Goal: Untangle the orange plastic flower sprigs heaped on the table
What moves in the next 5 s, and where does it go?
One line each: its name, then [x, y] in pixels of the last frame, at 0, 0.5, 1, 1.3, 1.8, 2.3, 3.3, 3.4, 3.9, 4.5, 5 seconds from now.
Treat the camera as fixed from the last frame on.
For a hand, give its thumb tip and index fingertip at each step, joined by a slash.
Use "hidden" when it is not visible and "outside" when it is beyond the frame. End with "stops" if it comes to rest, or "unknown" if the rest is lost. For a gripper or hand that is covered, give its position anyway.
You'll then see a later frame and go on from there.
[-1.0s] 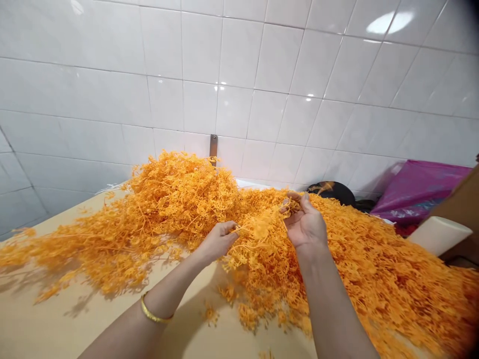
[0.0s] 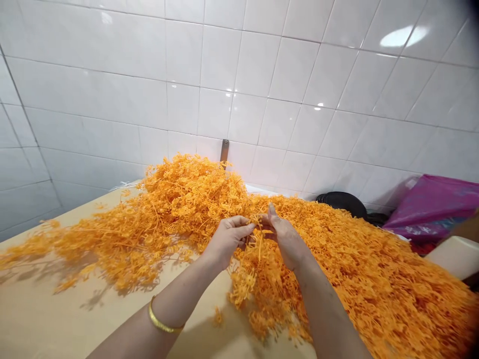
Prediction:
left hand: [259, 225]/[254, 230] [258, 230]/[248, 236] [253, 229]/[245, 235] [256, 229]/[247, 236] [254, 223]/[247, 232] [242, 219]/[235, 225] [243, 222]/[240, 215] [244, 222]/[241, 215] [238, 217]/[236, 214] [235, 215]/[236, 215] [235, 216]/[234, 215]
right hand: [268, 208]/[254, 216] [251, 224]/[254, 231] [253, 222]/[251, 232] [257, 221]/[257, 228] [261, 216]/[264, 223] [297, 207]/[299, 207] [261, 218]/[258, 224] [258, 217]/[257, 226] [251, 226]/[255, 231] [252, 222]/[250, 229] [247, 226]/[251, 235]

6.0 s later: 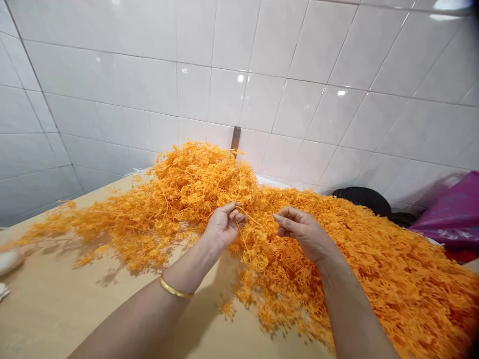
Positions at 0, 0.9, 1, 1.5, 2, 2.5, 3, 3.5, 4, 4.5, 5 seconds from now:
orange plastic flower sprig: [254, 239] [252, 231] [253, 231] [248, 244] [245, 239] [243, 241] [251, 238] [259, 233] [261, 231] [244, 224] [246, 232]
left hand: [236, 204]/[236, 205] [231, 197]/[232, 197] [235, 199]/[236, 200] [236, 203]/[236, 206] [231, 191]/[235, 197] [232, 191]/[235, 198] [246, 202]/[247, 215] [263, 221]/[265, 221] [264, 219]/[267, 222] [225, 179]/[235, 184] [249, 202]/[243, 211]
right hand: [273, 217]/[276, 221] [256, 227]/[264, 236] [258, 222]/[264, 231] [296, 218]/[300, 216] [265, 225]/[256, 222] [242, 236]/[242, 240] [297, 223]/[298, 211] [279, 209]/[276, 226] [274, 211]/[269, 218] [268, 210]/[265, 213] [287, 201]/[289, 214]

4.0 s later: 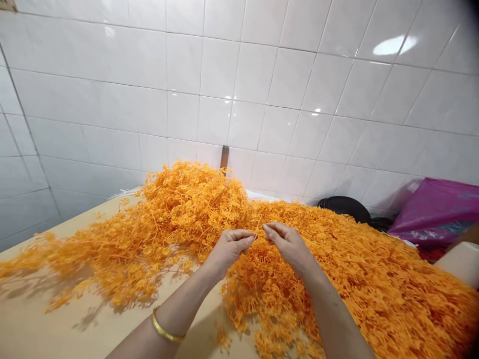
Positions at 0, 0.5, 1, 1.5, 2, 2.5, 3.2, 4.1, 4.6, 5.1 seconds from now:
orange plastic flower sprig: [253, 249] [236, 244] [238, 252] [236, 247] [256, 251] [254, 257] [240, 253] [251, 258] [245, 271] [242, 288]
left hand: [255, 237]/[258, 239] [215, 200]/[225, 204] [239, 220]/[235, 230] [237, 221]/[228, 225] [259, 237]/[261, 232] [257, 244]/[254, 261] [240, 229]/[238, 233] [249, 239]/[250, 242] [246, 239]/[242, 241] [252, 245]/[245, 243]
right hand: [264, 228]/[260, 234] [258, 228]/[255, 230] [275, 218]/[278, 230] [276, 218]/[276, 225] [262, 225]/[263, 237] [254, 232]/[258, 242] [287, 221]/[290, 218] [261, 225]/[262, 231] [250, 247]/[253, 252] [256, 230]/[263, 242]

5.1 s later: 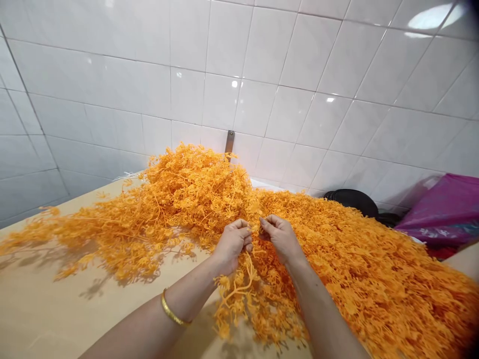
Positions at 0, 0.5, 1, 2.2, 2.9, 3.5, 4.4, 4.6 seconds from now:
orange plastic flower sprig: [242, 271] [241, 276] [242, 276] [260, 273] [252, 273] [250, 278] [247, 274] [244, 276]
left hand: [254, 231]/[248, 229] [257, 229]/[245, 231] [249, 229]/[245, 235] [261, 243]/[260, 240] [252, 227]/[254, 234] [254, 227]/[256, 238] [262, 227]/[262, 238] [257, 228]/[259, 238]
right hand: [260, 217]/[266, 229] [293, 210]/[294, 219] [250, 225]/[261, 235] [261, 225]/[273, 235] [259, 223]/[270, 237] [290, 215]/[288, 217] [275, 211]/[277, 227] [320, 206]/[316, 218]

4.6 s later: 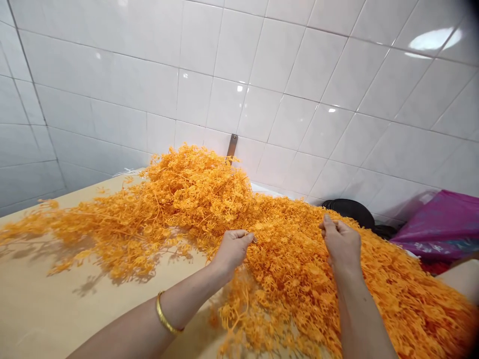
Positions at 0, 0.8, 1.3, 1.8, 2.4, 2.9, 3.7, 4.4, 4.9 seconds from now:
orange plastic flower sprig: [241, 281] [244, 283] [244, 282] [245, 280] [235, 268] [235, 254] [234, 204] [247, 241] [248, 240]
left hand: [256, 233]/[258, 244] [265, 239]/[262, 250] [265, 234]/[257, 248] [260, 231]/[254, 244] [243, 207]/[244, 217] [231, 197]/[234, 207] [227, 204]/[226, 203] [253, 230]/[248, 226] [255, 230]/[251, 236]
right hand: [319, 214]/[315, 226] [267, 229]/[266, 241] [266, 219]/[271, 237] [297, 214]/[293, 220] [317, 214]/[316, 217] [240, 249]/[250, 257] [271, 217]/[267, 229] [251, 225]/[255, 234] [263, 223]/[263, 231]

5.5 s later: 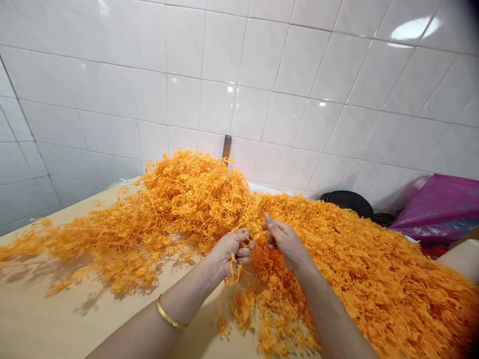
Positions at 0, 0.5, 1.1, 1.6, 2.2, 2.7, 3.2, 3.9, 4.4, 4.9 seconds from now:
orange plastic flower sprig: [247, 241] [252, 243] [258, 246] [264, 236] [175, 290] [138, 333] outside [193, 290] [235, 283] [244, 284]
left hand: [251, 234]/[248, 234] [258, 240]/[255, 241] [266, 243]/[259, 244] [278, 247]/[270, 256] [182, 254]/[191, 247] [145, 323]/[137, 324] outside [194, 263]/[195, 259] [239, 252]/[232, 252] [247, 259]/[245, 266]
right hand: [266, 218]/[266, 232] [266, 220]/[271, 231] [275, 218]/[277, 228] [299, 209]/[299, 222] [274, 342]/[263, 310] [237, 317]/[237, 288] [223, 353]/[216, 319] [258, 304]/[252, 292] [238, 260]/[242, 249] [253, 257]/[250, 259]

